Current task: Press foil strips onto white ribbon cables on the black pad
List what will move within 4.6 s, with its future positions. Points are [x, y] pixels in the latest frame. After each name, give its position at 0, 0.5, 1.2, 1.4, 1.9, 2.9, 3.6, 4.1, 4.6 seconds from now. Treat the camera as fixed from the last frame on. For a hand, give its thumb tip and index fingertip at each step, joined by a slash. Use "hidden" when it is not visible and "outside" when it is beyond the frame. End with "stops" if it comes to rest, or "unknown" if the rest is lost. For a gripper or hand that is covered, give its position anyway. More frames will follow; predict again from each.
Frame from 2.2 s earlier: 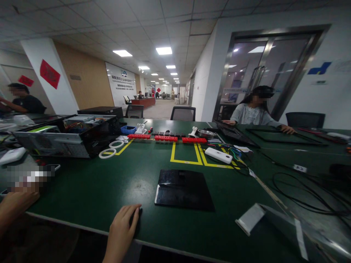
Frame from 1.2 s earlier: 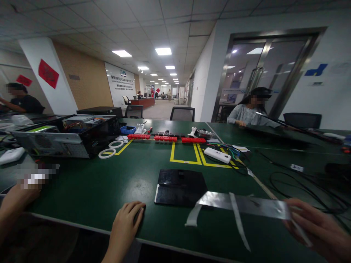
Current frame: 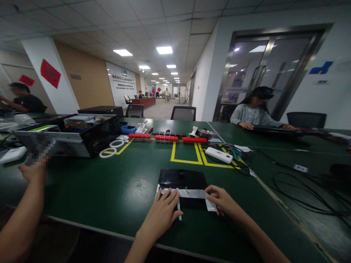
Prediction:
left hand: [182, 212]/[182, 193] [185, 216]/[184, 195] [183, 214]/[185, 196] [183, 215]/[185, 195] [157, 201]/[160, 193] [148, 206]/[152, 202] stops

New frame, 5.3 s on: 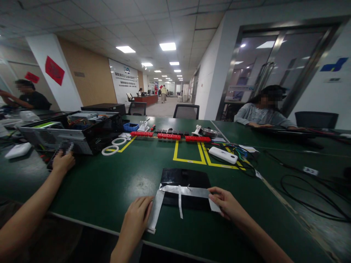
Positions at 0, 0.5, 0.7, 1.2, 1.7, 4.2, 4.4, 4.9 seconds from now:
white ribbon cable with silver foil strip: [179, 190] [182, 192] [184, 193] [184, 193] [184, 194] hidden [208, 176] [182, 191]
left hand: [151, 203]/[156, 197] [186, 208]/[186, 192] [191, 214]/[188, 193] [190, 215]/[188, 194] [189, 207]/[188, 193] [146, 204]/[150, 198] stops

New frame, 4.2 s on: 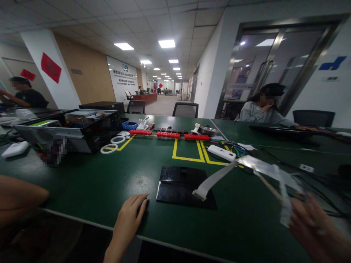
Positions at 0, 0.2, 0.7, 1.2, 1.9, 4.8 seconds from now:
white ribbon cable with silver foil strip: hidden [207, 174] [181, 188] [181, 191] [183, 192] hidden
left hand: [146, 201]/[149, 195] [145, 201]/[149, 195] [145, 200]/[149, 193] [181, 205]/[182, 191] [190, 215]/[188, 192] [145, 203]/[148, 195]

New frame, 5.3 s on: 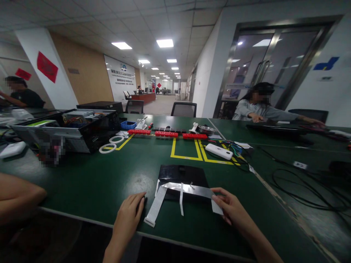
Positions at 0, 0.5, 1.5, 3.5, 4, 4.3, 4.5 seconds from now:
white ribbon cable with silver foil strip: [181, 188] [180, 190] [181, 191] hidden hidden hidden [252, 167]
left hand: [143, 200]/[147, 193] [154, 198]/[159, 190] [186, 213]/[186, 192] [153, 200]/[156, 196] stops

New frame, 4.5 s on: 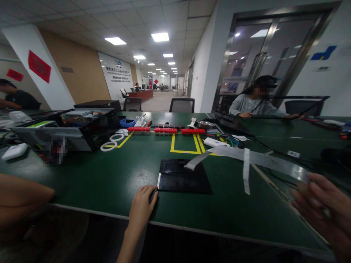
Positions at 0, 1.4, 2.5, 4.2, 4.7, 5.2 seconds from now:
white ribbon cable with silver foil strip: [246, 156] [183, 181] [180, 181] hidden [242, 159] [178, 173]
left hand: [156, 192]/[159, 189] [189, 198]/[187, 180] [158, 188]/[161, 181] [155, 194]/[159, 189] [155, 193]/[159, 189] [151, 194]/[156, 187]
right hand: [307, 180]/[298, 181] [206, 182]/[205, 183] [206, 182]/[206, 182] unknown

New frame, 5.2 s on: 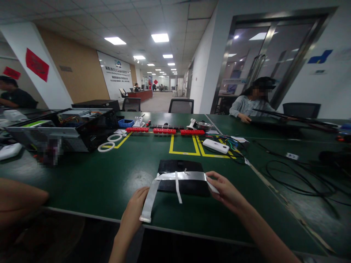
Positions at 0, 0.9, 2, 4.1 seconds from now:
white ribbon cable with silver foil strip: [177, 175] [182, 182] [178, 182] [247, 164]
left hand: [148, 196]/[154, 190] [187, 198]/[185, 180] [159, 189]/[163, 183] [154, 194]/[158, 188]
right hand: [206, 177]/[206, 178] [204, 184]/[204, 184] [204, 183]/[204, 183] [298, 180]/[296, 181]

